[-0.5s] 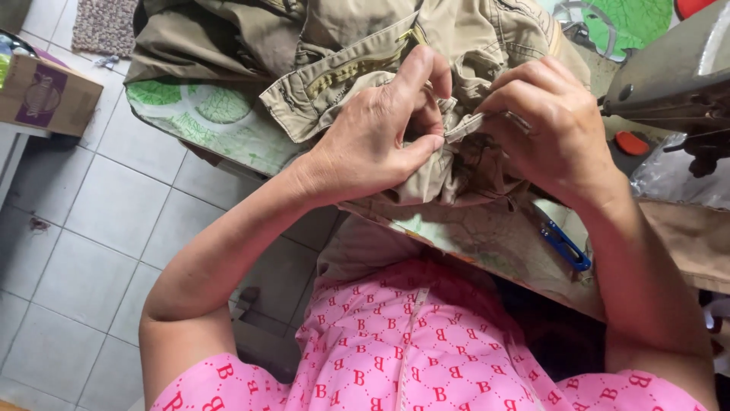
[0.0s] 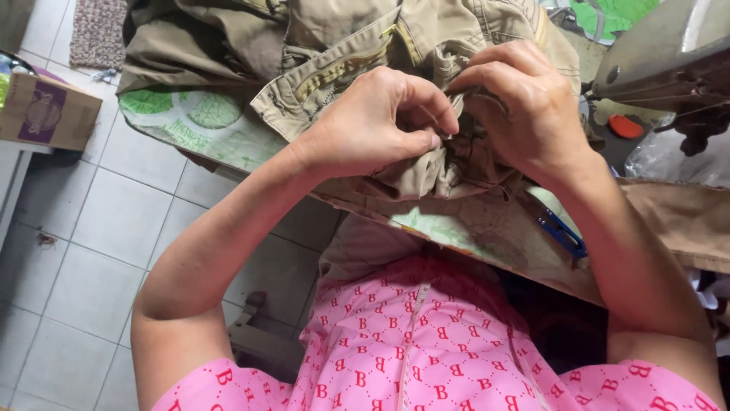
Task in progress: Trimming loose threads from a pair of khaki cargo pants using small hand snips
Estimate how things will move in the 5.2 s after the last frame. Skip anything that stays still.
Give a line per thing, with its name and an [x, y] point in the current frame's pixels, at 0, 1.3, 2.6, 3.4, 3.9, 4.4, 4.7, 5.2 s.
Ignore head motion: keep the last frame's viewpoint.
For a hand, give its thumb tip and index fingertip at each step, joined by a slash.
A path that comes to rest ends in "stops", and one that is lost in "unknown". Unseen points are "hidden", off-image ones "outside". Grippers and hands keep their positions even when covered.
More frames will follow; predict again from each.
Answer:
khaki cargo pants: [371, 59] [381, 52] [352, 58] [350, 63] [355, 63] [371, 65] [373, 63] [377, 68]
blue thread snips: [559, 231] [555, 209] hidden [487, 155] [519, 137] [526, 128] [526, 126] [522, 115]
left hand: [430, 137]/[456, 138] [427, 138]/[451, 124] [430, 140]/[451, 131] [428, 146]/[430, 99] [425, 133]/[422, 128] [421, 132]/[425, 128] [437, 139]/[427, 133] [440, 132]/[435, 136]
right hand: [466, 93]/[462, 79] [566, 220]/[563, 200] [459, 143]/[459, 147] [468, 151]/[474, 138] [489, 134]/[480, 132] [467, 139]/[477, 128] [463, 137]/[474, 125] [468, 135]/[473, 130]

